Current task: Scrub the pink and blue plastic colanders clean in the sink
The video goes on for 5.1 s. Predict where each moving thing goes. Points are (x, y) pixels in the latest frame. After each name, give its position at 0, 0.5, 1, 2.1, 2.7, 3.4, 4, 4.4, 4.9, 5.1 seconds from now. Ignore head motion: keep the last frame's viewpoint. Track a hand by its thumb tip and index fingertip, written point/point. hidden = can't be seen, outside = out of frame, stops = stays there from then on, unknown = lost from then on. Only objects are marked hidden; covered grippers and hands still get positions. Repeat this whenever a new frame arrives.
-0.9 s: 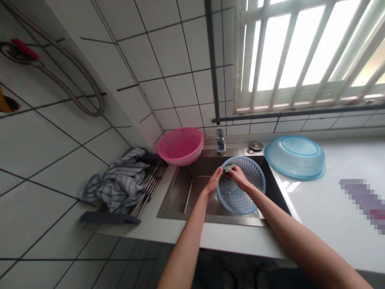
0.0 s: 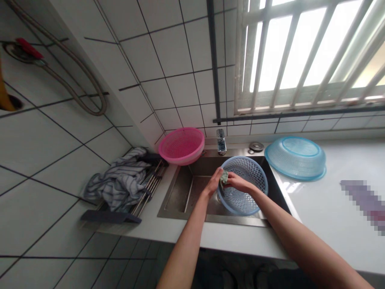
green scrubbing cloth: (224, 178) (224, 176) (226, 173) (225, 177) (223, 185) (222, 182) (221, 186) (227, 172) (229, 168) (222, 180)
right hand: (223, 180)/(223, 179) (223, 180)/(223, 179) (225, 177)/(224, 177) (224, 179)/(223, 179) (225, 193)/(224, 193) (222, 185)/(221, 184) (222, 191)/(222, 191) (226, 177)/(225, 177) (227, 172)/(226, 173) (222, 184)/(222, 183)

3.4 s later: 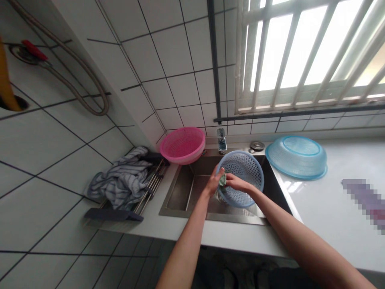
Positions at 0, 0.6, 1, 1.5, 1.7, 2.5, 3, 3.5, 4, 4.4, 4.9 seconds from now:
blue plastic colander: (239, 179) (242, 185) (243, 186) (245, 186) (243, 186) (243, 185) (241, 186) (241, 186) (243, 186) (244, 185) (244, 176)
green scrubbing cloth: (223, 181) (222, 185) (228, 171) (230, 167) (222, 179) (237, 164) (231, 168) (229, 169) (229, 172) (225, 175) (231, 166)
left hand: (224, 169)/(225, 165) (223, 168)/(227, 169) (224, 168)/(230, 168) (222, 167)/(232, 171) (220, 166)/(230, 172) (223, 167)/(230, 169) stops
right hand: (223, 184)/(222, 182) (223, 189)/(223, 190) (227, 176)/(226, 176) (228, 171)/(227, 172) (223, 182)/(223, 182) (232, 166)/(232, 166) (229, 171)/(229, 170) (229, 173)/(229, 172) (229, 173)/(228, 172) (225, 177)/(224, 177) (228, 169)/(229, 170)

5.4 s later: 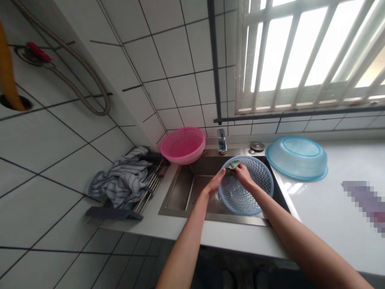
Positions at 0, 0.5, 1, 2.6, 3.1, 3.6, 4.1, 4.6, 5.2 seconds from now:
green scrubbing cloth: (233, 165) (235, 165) (231, 166) (228, 169) (231, 166) (228, 168) (226, 169) (226, 172) (230, 167)
right hand: (230, 167)/(228, 167) (232, 168)/(230, 168) (229, 170)/(227, 170) (226, 173)/(226, 173) (228, 168)/(228, 169) (225, 172)/(226, 173) (225, 173)/(224, 173) (224, 177)/(224, 177) (228, 171)/(227, 171)

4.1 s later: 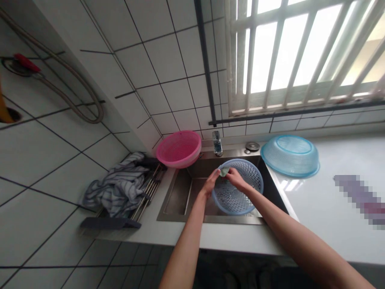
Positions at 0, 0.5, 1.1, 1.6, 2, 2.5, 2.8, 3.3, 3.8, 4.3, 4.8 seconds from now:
green scrubbing cloth: (224, 171) (223, 174) (227, 169) (221, 176) (219, 179) (225, 171) (226, 170) (226, 170) (219, 178) (218, 182) (219, 181)
right hand: (223, 175)/(222, 175) (222, 179)/(222, 179) (226, 173)/(225, 173) (223, 181)/(222, 181) (220, 182)/(219, 182) (224, 175)/(224, 175) (224, 173)/(224, 174) (223, 173)/(222, 173) (218, 181)/(218, 181) (218, 185)/(218, 184) (218, 185)/(217, 184)

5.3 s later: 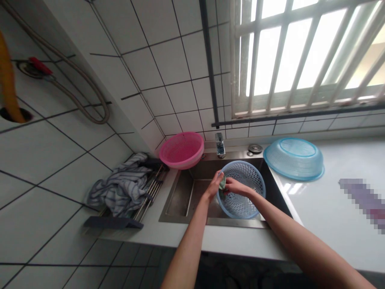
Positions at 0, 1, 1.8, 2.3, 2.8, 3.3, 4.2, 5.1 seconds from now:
green scrubbing cloth: (223, 184) (238, 164) (222, 184) (224, 183) (226, 176) (228, 173) (237, 166) (222, 181)
right hand: (222, 186)/(222, 186) (234, 167)/(233, 167) (221, 186)/(220, 185) (223, 185)/(222, 184) (224, 179)/(224, 179) (226, 176)/(226, 176) (232, 167)/(232, 168) (221, 184)/(221, 183)

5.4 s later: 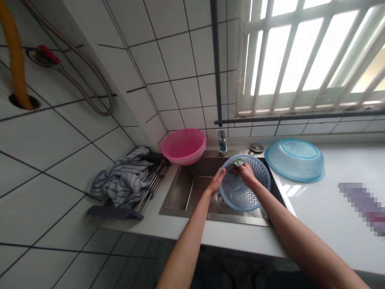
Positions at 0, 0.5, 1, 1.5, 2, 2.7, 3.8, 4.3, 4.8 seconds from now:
green scrubbing cloth: (238, 163) (239, 163) (239, 164) (234, 166) (231, 168) (236, 170) (235, 170) (224, 184) (218, 188)
right hand: (233, 167)/(233, 167) (234, 165)/(234, 165) (234, 164)/(235, 165) (230, 167)/(228, 168) (229, 171)/(228, 171) (236, 170)/(235, 171) (232, 173)/(232, 174) (224, 187)/(223, 190) (216, 187)/(219, 185)

